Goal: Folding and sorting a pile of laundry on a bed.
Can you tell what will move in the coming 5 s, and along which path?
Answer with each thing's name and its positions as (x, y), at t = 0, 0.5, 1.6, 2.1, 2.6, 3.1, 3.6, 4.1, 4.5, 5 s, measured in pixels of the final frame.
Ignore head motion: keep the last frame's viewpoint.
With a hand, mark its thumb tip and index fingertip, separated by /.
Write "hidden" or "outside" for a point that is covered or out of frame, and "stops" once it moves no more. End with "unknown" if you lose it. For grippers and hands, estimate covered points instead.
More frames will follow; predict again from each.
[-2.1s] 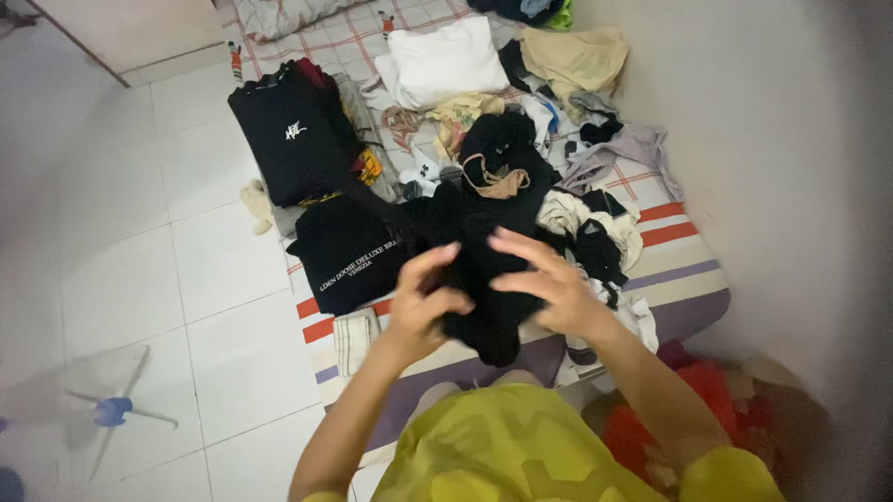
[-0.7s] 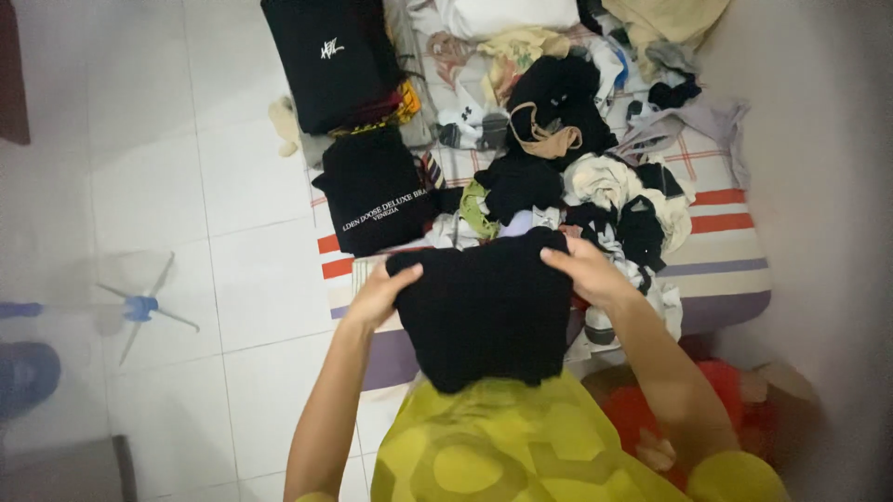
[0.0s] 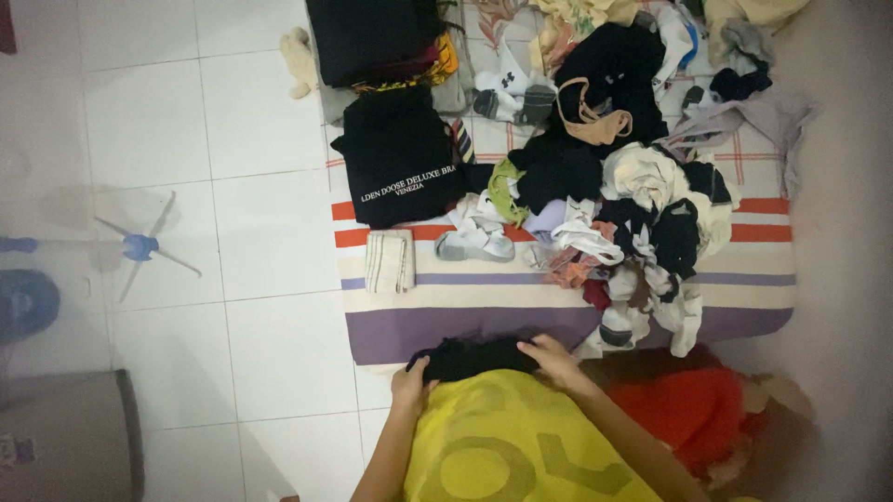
black shorts: (472, 357) (392, 169) (396, 129) stops
cream printed shirt with black sleeves: (663, 195) (663, 195) (663, 195) (651, 181) (574, 128) (493, 180) (503, 241) (537, 286) (548, 335) outside
beige bra: (596, 123) (596, 123) (538, 129) (475, 167) (555, 500) stops
small black garment: (635, 123) (635, 123) (570, 124) (521, 159) (616, 478) stops
left hand: (426, 354)/(428, 359) (349, 213)/(351, 214) (519, 207)/(492, 185) (512, 193)/(497, 186) (563, 156)/(542, 137) (470, 157)/(484, 153) (411, 192)/(429, 178) (529, 345)/(542, 295) (463, 346)/(478, 313) outside
right hand: (519, 339)/(527, 342) (459, 173)/(459, 160) (525, 172)/(524, 151) (639, 171)/(653, 158) (572, 188)/(569, 163) (525, 208)/(562, 160) (599, 242)/(609, 221) (542, 315)/(578, 264) (656, 433)/(681, 417) outside

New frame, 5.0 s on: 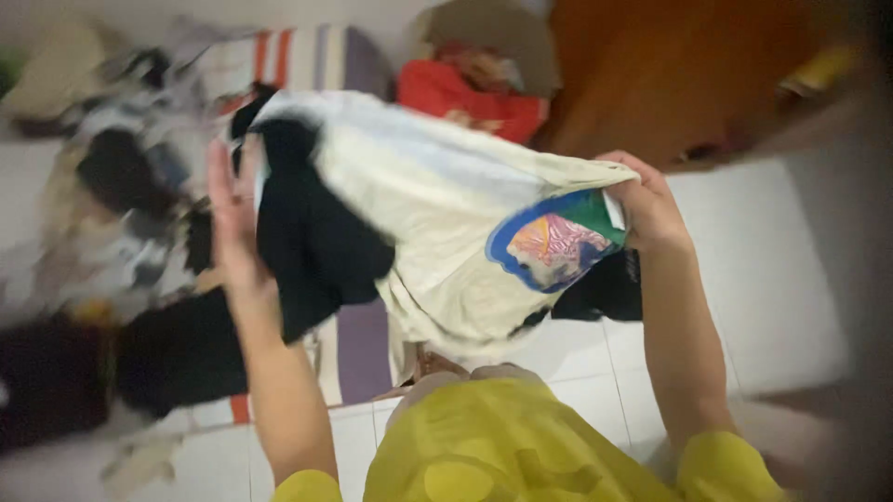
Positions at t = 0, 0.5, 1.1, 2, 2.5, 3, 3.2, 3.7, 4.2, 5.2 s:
cream printed shirt with black sleeves: (440, 223) (658, 300) (645, 265) (587, 305) (603, 304) (654, 301) (639, 310) (624, 306) (662, 418) (640, 263)
left hand: (226, 207)/(218, 145) (555, 272)/(567, 264) (701, 343)/(723, 290) (584, 223)/(577, 236) (546, 263)/(567, 230) (609, 314)/(618, 251) (589, 260)/(605, 249) (589, 261)/(580, 260) outside (442, 209)/(499, 174)
right hand: (606, 180)/(598, 168) (837, 298)/(832, 284) (552, 311)/(564, 285) (619, 290)/(613, 284) (754, 284)/(722, 274) (727, 268)/(722, 253) (708, 290)/(720, 245) (762, 296)/(784, 274) (596, 318)/(588, 296) outside/(888, 284)

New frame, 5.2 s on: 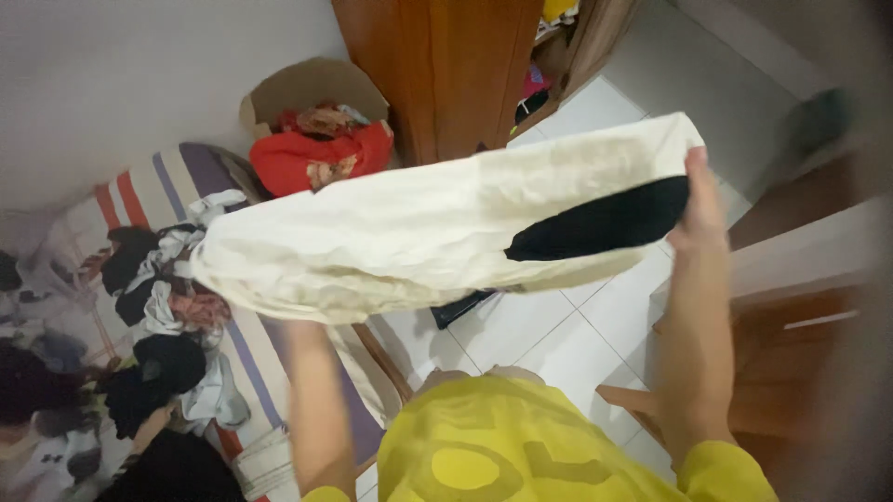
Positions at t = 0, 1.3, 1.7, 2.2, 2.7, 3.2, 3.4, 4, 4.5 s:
cream printed shirt with black sleeves: (446, 230) (460, 278) (452, 251) (502, 215) (589, 208) (464, 298) (473, 278) (515, 253) (457, 295)
left hand: (241, 275)/(280, 225) (472, 292)/(466, 261) (466, 260)/(464, 233) (441, 264)/(441, 234) (372, 240)/(374, 232) (587, 200)/(564, 207) (485, 255)/(459, 217) (483, 272)/(487, 262) (458, 283)/(453, 275)
right hand: (699, 149)/(664, 141) (618, 186)/(583, 179) (473, 345)/(459, 293) (636, 139)/(618, 134) (826, 108)/(807, 88) (475, 253)/(474, 237) (503, 245)/(492, 237) (545, 215)/(528, 197) (466, 333)/(445, 320)

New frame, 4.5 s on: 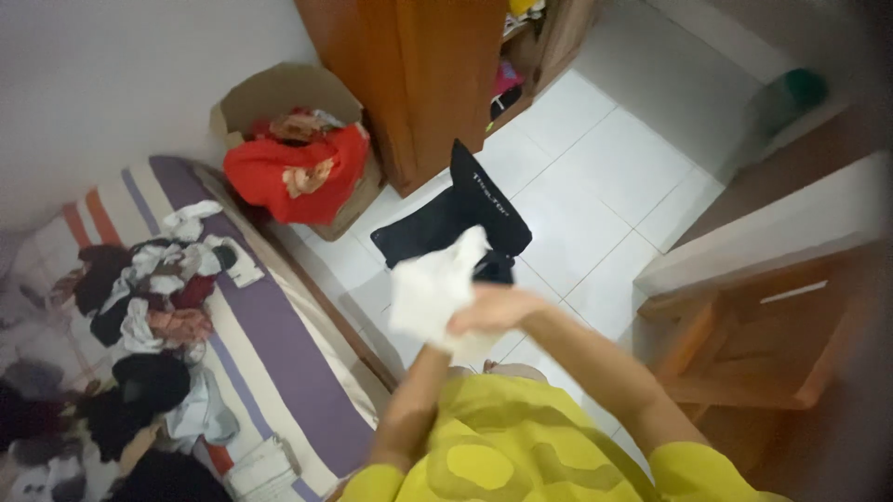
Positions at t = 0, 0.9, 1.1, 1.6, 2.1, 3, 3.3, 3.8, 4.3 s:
cream printed shirt with black sleeves: (444, 293) (464, 277) (471, 268) (448, 278) (467, 265) (489, 261) (513, 257) (531, 259) (513, 263)
left hand: (445, 281)/(439, 272) (286, 279)/(313, 267) (241, 270)/(253, 265) (414, 220)/(416, 210) (410, 269)/(404, 264) (461, 279)/(452, 265) (451, 283)/(435, 268) (372, 285)/(367, 267) (348, 272)/(357, 275)
right hand: (455, 332)/(433, 320) (578, 212)/(581, 195) (608, 180)/(609, 168) (445, 282)/(437, 235) (511, 188)/(503, 195) (533, 203)/(525, 193) (660, 170)/(667, 157) (779, 184)/(814, 165) (817, 175)/(834, 159)

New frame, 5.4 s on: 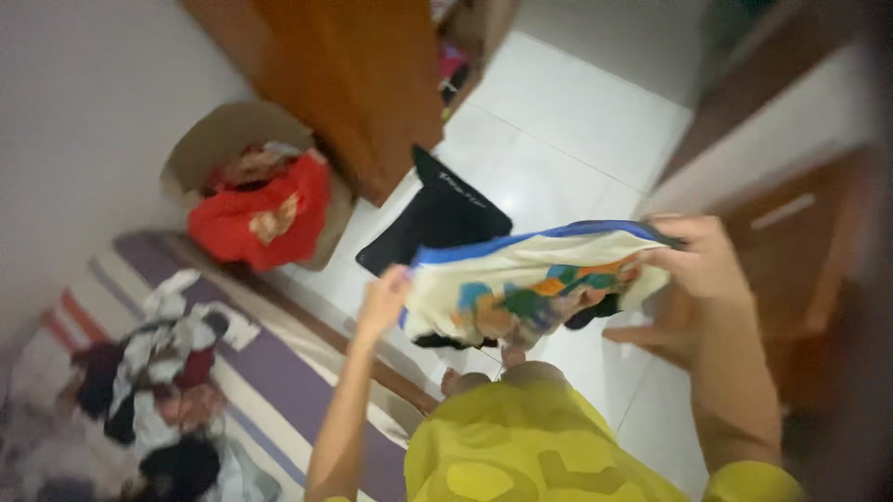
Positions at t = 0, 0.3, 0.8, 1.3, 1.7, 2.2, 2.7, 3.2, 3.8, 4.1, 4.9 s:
cream printed shirt with black sleeves: (523, 286) (579, 268) (646, 264) (658, 272) (702, 350) (703, 369) (693, 321) (709, 285) (709, 285) hidden hidden
bunch of socks and underwear: (179, 393) (179, 393) (179, 393) (179, 393) (179, 393) (179, 393) (179, 393) (179, 393) (179, 393) (179, 393) (204, 450)
left hand: (414, 284)/(416, 282) (452, 187)/(456, 176) (640, 51)/(648, 40) (786, 14)/outside (810, 227)/(868, 215) (782, 271)/(791, 244) (717, 205)/(719, 182) (523, 223)/(523, 214) (322, 453)/(320, 448) outside/(289, 501) (245, 488)/(219, 489)
right hand: (638, 259)/(634, 244) (803, 308)/(807, 282) outside (816, 486)/(797, 484) outside (812, 499)/(791, 488) (794, 446)/(804, 450) (640, 282)/(660, 259) (432, 353)/(422, 331) (379, 398)/(366, 377) (246, 416)/(212, 422)

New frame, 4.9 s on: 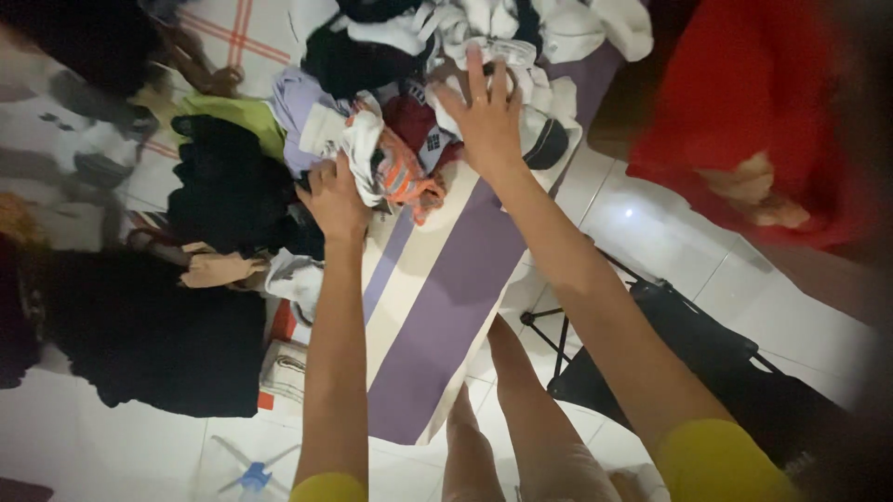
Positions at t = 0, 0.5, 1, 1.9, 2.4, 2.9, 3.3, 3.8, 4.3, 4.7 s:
bunch of socks and underwear: (402, 151) (391, 317) (393, 319) (393, 319) hidden hidden hidden hidden hidden hidden
black bra: (534, 56) (534, 56) outside outside hidden hidden hidden hidden hidden hidden
black garment with small logo: (91, 35) (91, 35) (91, 35) (130, 2) (387, 194) hidden hidden hidden hidden hidden
pale yellow cloth: hidden hidden hidden (3, 16) (348, 64) stops
left hand: (360, 196)/(340, 151) (366, 365)/(358, 355) (295, 161)/(215, 132) (208, 103)/(200, 109) outside (218, 11)/(244, 0) outside (290, 16)/outside outside outside
right hand: (463, 149)/(439, 90) (460, 337)/(424, 298) (413, 60)/outside (353, 54)/outside (343, 29)/outside (358, 38)/outside (366, 21)/outside (364, 28)/outside (385, 30)/outside (365, 44)/(353, 3)

